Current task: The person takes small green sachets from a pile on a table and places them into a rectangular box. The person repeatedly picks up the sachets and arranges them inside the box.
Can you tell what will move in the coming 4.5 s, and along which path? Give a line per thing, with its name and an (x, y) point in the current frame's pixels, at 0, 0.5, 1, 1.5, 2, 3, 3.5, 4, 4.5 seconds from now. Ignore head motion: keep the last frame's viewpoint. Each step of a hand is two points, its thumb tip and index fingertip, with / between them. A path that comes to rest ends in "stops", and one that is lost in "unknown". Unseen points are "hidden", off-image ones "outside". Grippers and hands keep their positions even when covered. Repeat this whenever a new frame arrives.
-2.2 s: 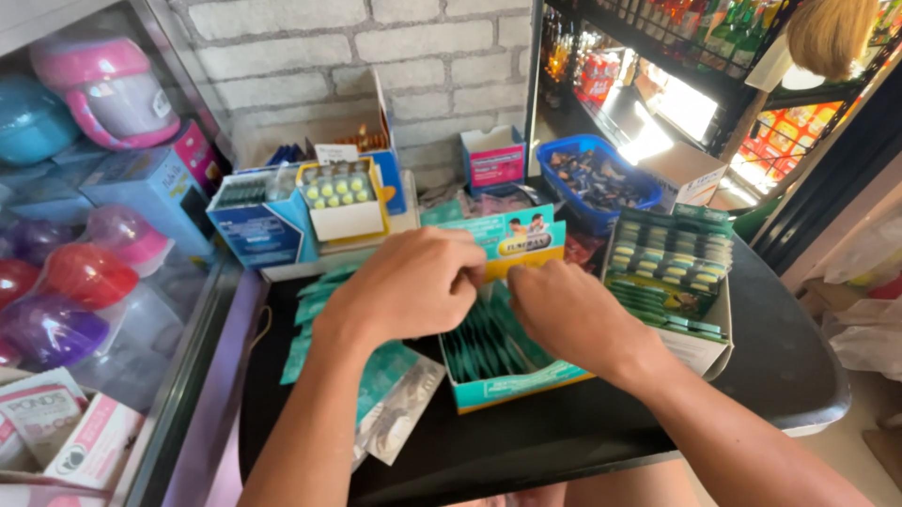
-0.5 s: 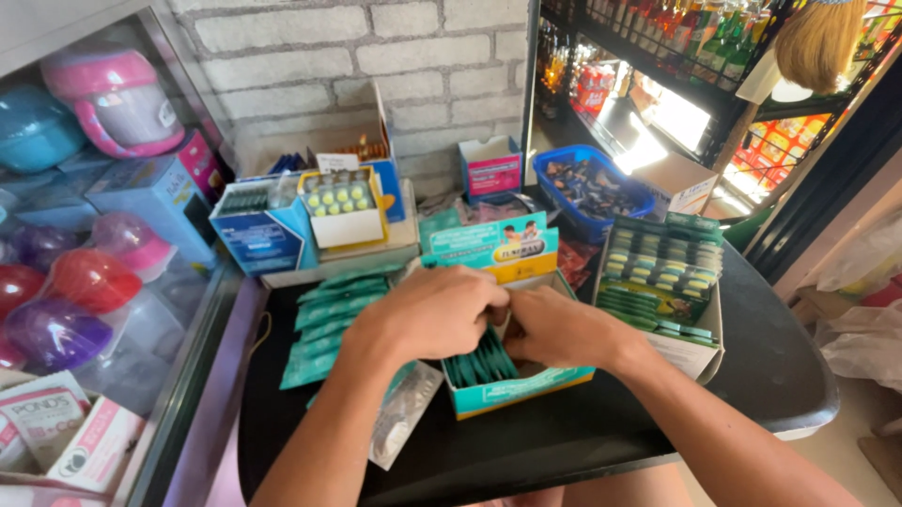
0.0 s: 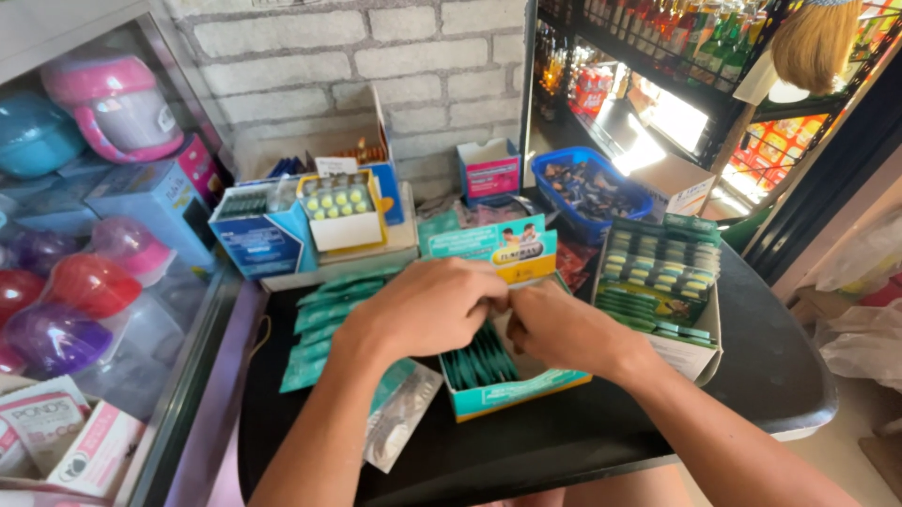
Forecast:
green sachet strip: (361, 275) (361, 275) (361, 275) (345, 277) (339, 242) (540, 300) (518, 324) (496, 333) hidden
left hand: (476, 309)/(494, 310) (383, 279)/(383, 271) (298, 290)/(309, 282) (316, 284)/(325, 275) (311, 242)/(314, 235) (497, 287)/(494, 285) (477, 321)/(480, 315) (470, 299)/(491, 282) (467, 307)/(473, 294)
right hand: (520, 336)/(518, 341) (476, 297)/(463, 280) (384, 277)/(387, 274) (384, 283)/(388, 279) (384, 258)/(380, 253) (549, 303)/(563, 259) (519, 330)/(517, 247) (493, 328)/(502, 296) (492, 313)/(498, 299)

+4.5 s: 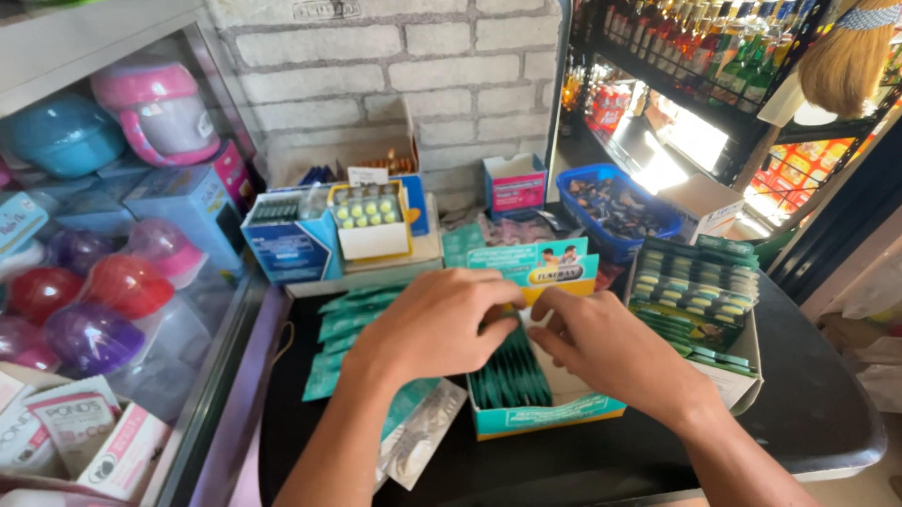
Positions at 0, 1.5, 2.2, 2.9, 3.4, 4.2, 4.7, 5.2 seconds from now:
green sachet strip: (361, 297) (361, 297) (376, 301) (534, 318) (589, 323) (572, 373) (545, 373) hidden
left hand: (510, 324)/(515, 311) (356, 302)/(356, 295) (361, 303)/(361, 296) (545, 321)/(519, 315) (577, 389)/(613, 328) (559, 338)/(565, 335) (538, 337)/(542, 340) (528, 330)/(542, 325)
right hand: (533, 331)/(538, 317) (433, 305)/(434, 303) (426, 300)/(430, 302) (558, 375)/(558, 301) (592, 368)/(615, 308) (591, 371)/(582, 348) (567, 369)/(556, 341) (548, 368)/(539, 333)

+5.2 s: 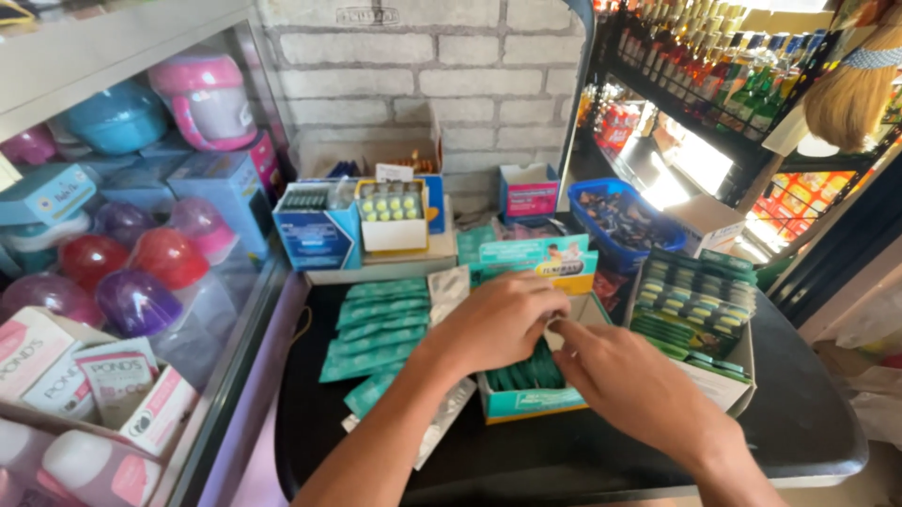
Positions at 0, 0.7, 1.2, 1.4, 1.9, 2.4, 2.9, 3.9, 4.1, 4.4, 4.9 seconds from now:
green sachet strip: (386, 289) (386, 289) (384, 288) (384, 285) (398, 253) (472, 188) (580, 283) (545, 339) hidden hidden hidden
left hand: (542, 322)/(556, 318) (376, 272)/(353, 257) (365, 281)/(359, 277) (371, 272)/(357, 272) (390, 257)/(378, 255) (480, 229)/(454, 252) (575, 330)/(558, 318) (531, 322)/(538, 315) (525, 320)/(530, 318) (495, 271)/(497, 272) (370, 283)/(379, 270)
right hand: (560, 359)/(551, 326) (423, 290)/(420, 273) (422, 289)/(419, 290) (417, 280)/(422, 282) (426, 243)/(426, 243) (495, 174)/(510, 130) (584, 272)/(577, 268) (552, 330)/(556, 338) (547, 322)/(553, 333) (538, 300)/(539, 302) (421, 274)/(423, 277)

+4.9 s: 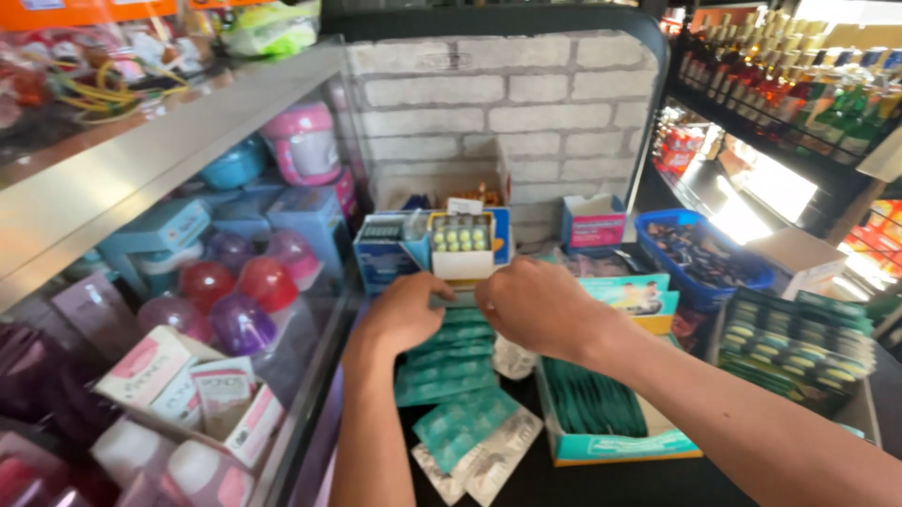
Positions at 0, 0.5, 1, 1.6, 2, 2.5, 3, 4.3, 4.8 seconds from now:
green sachet strip: (464, 314) (443, 321) (450, 259) (636, 268) (694, 300) (640, 361) hidden hidden hidden
left hand: (436, 309)/(444, 296) (431, 326)/(454, 311) (456, 285)/(455, 261) (607, 304)/(611, 280) (652, 361)/(668, 280) (619, 338)/(642, 309) (615, 333)/(619, 324) (441, 342)/(447, 328) (462, 327)/(456, 308)
right hand: (491, 303)/(491, 306) (456, 347)/(477, 332) (488, 298)/(469, 273) (632, 290)/(637, 250) (672, 317)/(686, 280) (639, 365)/(639, 347) (626, 371)/(634, 371) (475, 334)/(462, 323) (466, 308)/(457, 303)

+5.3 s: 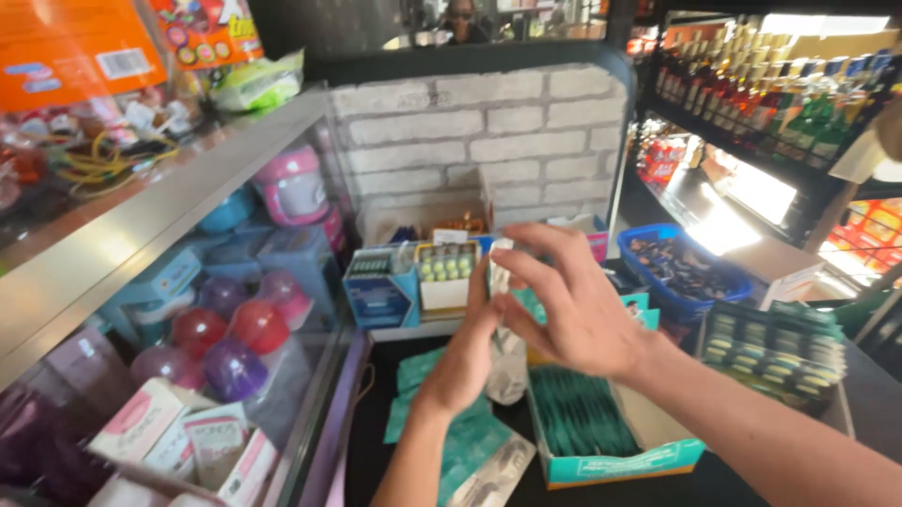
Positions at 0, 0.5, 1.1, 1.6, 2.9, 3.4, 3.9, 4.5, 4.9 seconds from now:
green sachet strip: (499, 282) (618, 316) (649, 345) (609, 393) hidden hidden hidden hidden hidden
left hand: (501, 302)/(502, 261) (561, 346)/(612, 298) (620, 374)/(626, 361) (604, 363)/(626, 335) (605, 384)/(618, 346) (597, 386)/(609, 337) (596, 378)/(612, 335) (589, 369)/(614, 332) (595, 353)/(605, 343)
right hand: (497, 309)/(491, 264) (610, 365)/(619, 315) (653, 367)/(659, 355) (633, 390)/(629, 386) (623, 379)/(620, 367) (616, 385)/(622, 380) (609, 371)/(602, 365) (605, 359)/(604, 355) (606, 354)/(604, 358)

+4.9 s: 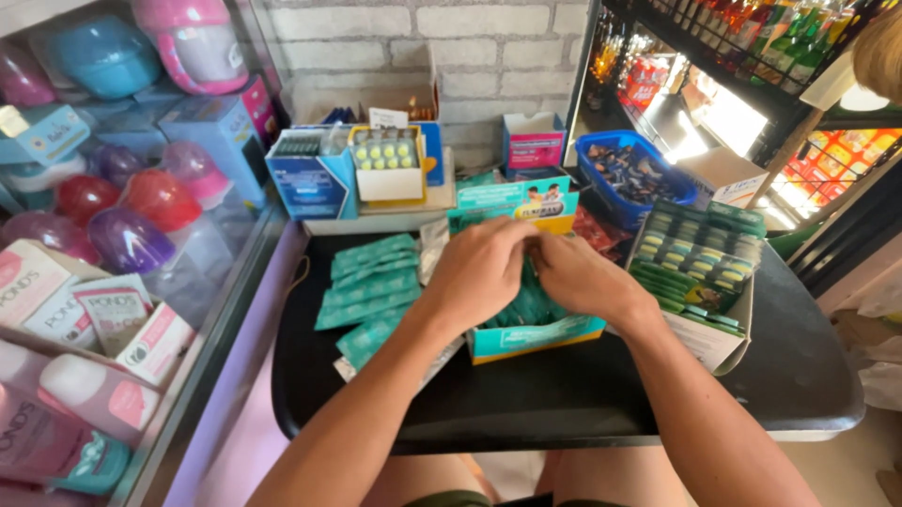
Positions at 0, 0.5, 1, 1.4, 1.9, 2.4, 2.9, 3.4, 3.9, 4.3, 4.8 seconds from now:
left hand: (524, 247)/(536, 237) (528, 257)/(539, 235) (529, 251)/(536, 237) (524, 242)/(528, 229) (511, 274)/(517, 270) (516, 266)/(525, 260) (503, 252)/(507, 251) (501, 251)/(503, 251) (440, 261)/(440, 256) (373, 364)/(347, 334) (395, 377)/(355, 335)
right hand: (540, 254)/(539, 260) (543, 254)/(543, 255) (541, 252)/(542, 253) (533, 267)/(532, 251) (539, 253)/(538, 254) (533, 260)/(538, 258) (539, 247)/(539, 244) (540, 232)/(541, 218) (466, 272)/(458, 255) (402, 367)/(391, 350) (408, 366)/(402, 357)

